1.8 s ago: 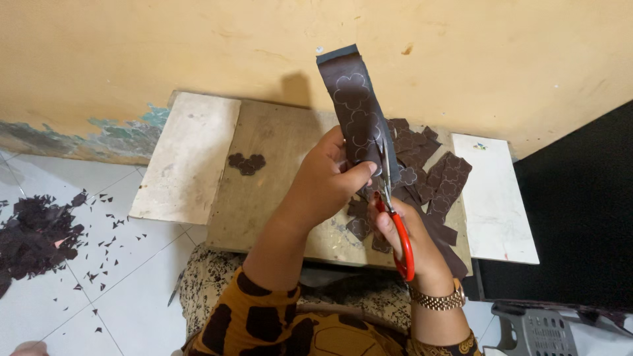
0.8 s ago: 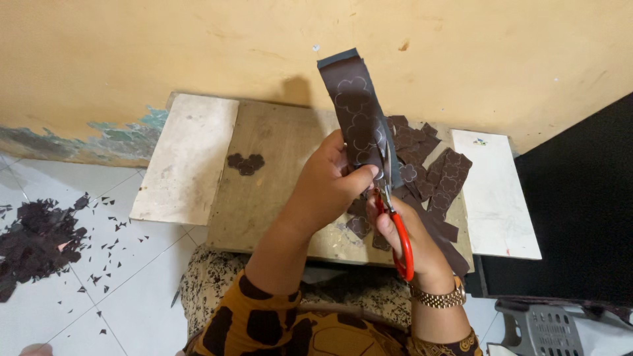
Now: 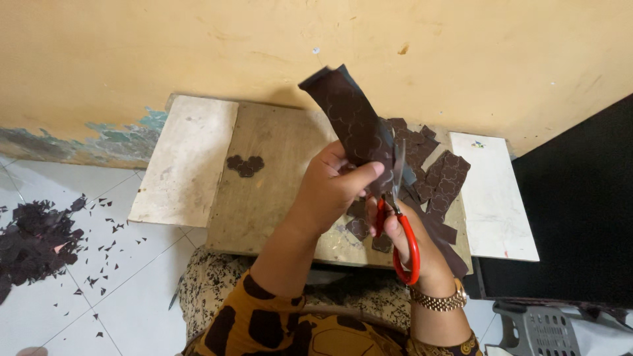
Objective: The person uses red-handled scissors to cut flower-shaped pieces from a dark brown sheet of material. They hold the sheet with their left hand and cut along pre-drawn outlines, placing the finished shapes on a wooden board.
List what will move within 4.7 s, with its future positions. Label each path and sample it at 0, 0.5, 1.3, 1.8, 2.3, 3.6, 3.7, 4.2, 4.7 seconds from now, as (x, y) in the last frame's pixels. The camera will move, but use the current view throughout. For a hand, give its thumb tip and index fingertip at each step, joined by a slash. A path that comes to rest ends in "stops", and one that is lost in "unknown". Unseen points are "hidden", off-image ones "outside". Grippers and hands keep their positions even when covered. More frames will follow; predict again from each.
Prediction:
dark brown strip with flower outlines: (356, 127) (351, 140) (348, 157) (341, 143) (336, 133) (360, 115) (361, 115) (362, 114) (369, 115)
left hand: (378, 168)/(380, 156) (386, 173)/(390, 168) (394, 169)/(388, 167) (379, 161)/(379, 154) (372, 160)/(371, 149) (370, 167)/(369, 147) (370, 167)/(369, 147) (365, 165)/(368, 136) (369, 170)/(375, 133)
right hand: (392, 218)/(366, 216) (403, 215)/(370, 221) (391, 199)/(373, 207) (386, 205)/(373, 216) (385, 207)/(373, 220) (382, 212)/(372, 222) (383, 212)/(374, 223) (385, 215)/(373, 226) (385, 218)/(373, 228)

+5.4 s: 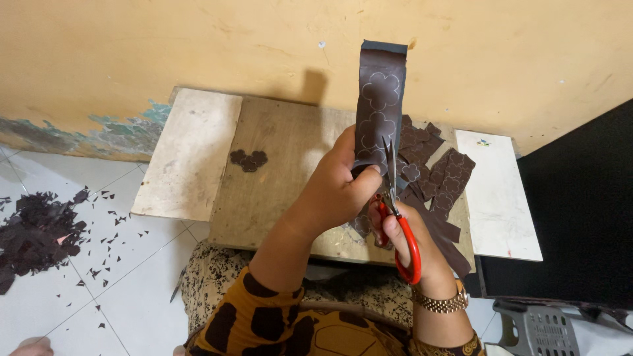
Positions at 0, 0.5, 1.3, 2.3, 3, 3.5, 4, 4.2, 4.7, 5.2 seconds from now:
dark brown strip with flower outlines: (379, 112) (382, 111) (418, 105) (416, 105) (400, 125) (402, 131) (398, 133) (400, 128) (397, 123) (398, 118)
left hand: (373, 170)/(385, 134) (373, 171)/(377, 134) (390, 159)/(383, 170) (385, 160)/(379, 167) (371, 163)/(368, 168) (371, 169)/(370, 174) (374, 165)/(372, 167) (377, 168)/(375, 166) (380, 172)/(378, 168) (382, 169)/(381, 165)
right hand: (390, 218)/(376, 229) (387, 216)/(375, 224) (399, 216)/(375, 214) (392, 209)/(382, 222) (383, 213)/(384, 230) (385, 217)/(380, 230) (381, 216)/(380, 229) (391, 220)/(377, 230) (393, 219)/(379, 232) (392, 217)/(380, 227)

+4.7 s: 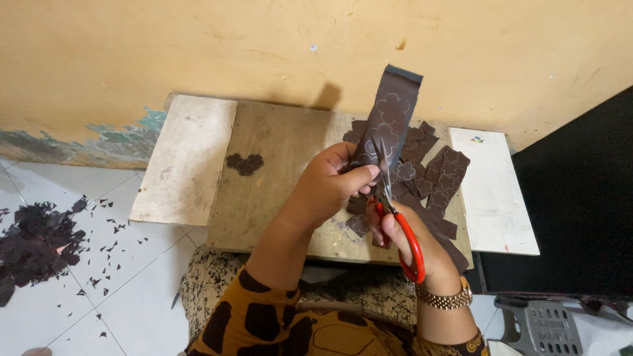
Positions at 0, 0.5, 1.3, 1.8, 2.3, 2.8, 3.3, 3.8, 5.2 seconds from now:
dark brown strip with flower outlines: (389, 123) (390, 117) (365, 127) (361, 126) (369, 123) (373, 122) (403, 111) (412, 115) (419, 133)
left hand: (374, 171)/(372, 167) (376, 168)/(375, 164) (378, 171)/(383, 164) (377, 168)/(380, 158) (374, 165)/(377, 162) (371, 165)/(373, 162) (385, 166)/(384, 161) (382, 160)/(379, 169) (378, 155)/(382, 152)
right hand: (388, 217)/(376, 231) (387, 215)/(376, 226) (388, 210)/(377, 224) (381, 207)/(376, 221) (385, 212)/(378, 224) (384, 213)/(387, 231) (383, 204)/(381, 222) (383, 207)/(370, 217) (379, 204)/(372, 222)

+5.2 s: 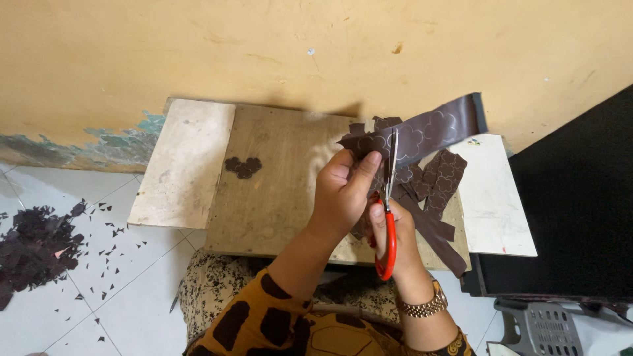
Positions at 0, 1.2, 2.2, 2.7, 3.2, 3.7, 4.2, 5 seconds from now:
dark brown strip with flower outlines: (415, 135) (406, 150) (419, 176) (408, 190) (407, 199) (406, 199) (411, 178) (416, 177)
left hand: (375, 157)/(379, 155) (369, 158)/(364, 165) (374, 158)/(370, 167) (367, 163)/(366, 166) (368, 169)/(356, 171) (366, 167)/(361, 170) (366, 166)/(364, 158) (374, 179)/(375, 175)
right hand: (376, 207)/(370, 224) (378, 209)/(372, 226) (382, 210)/(374, 223) (380, 216)/(368, 220) (382, 224)/(369, 229) (382, 223)/(374, 233) (394, 215)/(367, 236) (393, 226)/(372, 236)

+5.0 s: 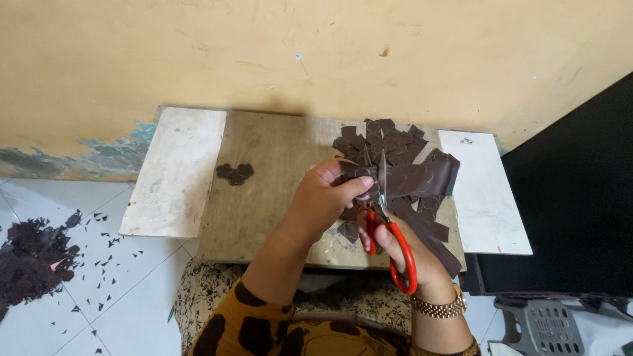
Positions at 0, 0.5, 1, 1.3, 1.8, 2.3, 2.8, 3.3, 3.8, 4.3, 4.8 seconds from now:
dark brown strip with flower outlines: (407, 179) (396, 157) (396, 153) (398, 155) (396, 152) (392, 154) (390, 153) (389, 159) (408, 156) (409, 187) (403, 189)
left hand: (365, 182)/(366, 178) (373, 188)/(366, 187) (373, 187)/(370, 186) (372, 185)/(371, 182) (372, 183)/(372, 181) (365, 179)/(365, 179) (363, 181)/(363, 174) (355, 183)/(355, 182) (373, 172)/(374, 165) (361, 173)/(363, 173) (355, 173)/(357, 174)
right hand: (383, 229)/(365, 239) (387, 226)/(369, 242) (383, 223)/(372, 235) (380, 223)/(374, 236) (386, 232)/(363, 233) (377, 233)/(363, 234) (378, 226)/(374, 238) (371, 229)/(379, 242) (372, 214)/(365, 228) (372, 222)/(359, 229) (369, 224)/(364, 237)

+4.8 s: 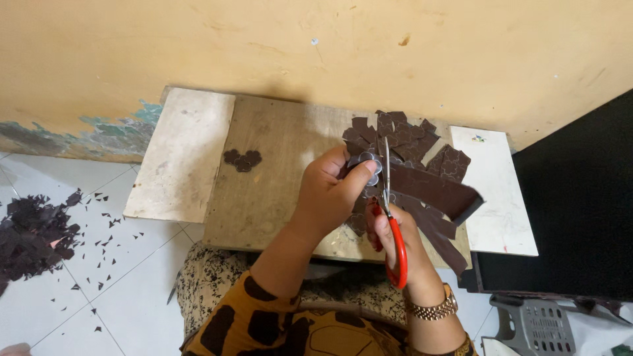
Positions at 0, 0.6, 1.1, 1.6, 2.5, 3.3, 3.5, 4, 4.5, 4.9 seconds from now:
dark brown strip with flower outlines: (418, 185) (411, 196) (412, 195) (409, 197) (410, 198) (405, 200) (404, 200) (400, 196) (400, 196) (395, 195)
left hand: (369, 166)/(371, 167) (373, 164)/(372, 159) (383, 169)/(385, 168) (372, 170)/(375, 170) (381, 172)/(391, 173) (363, 166)/(371, 175) (362, 166)/(370, 172) (368, 168)/(376, 170) (365, 168)/(372, 173) (368, 166)/(365, 178)

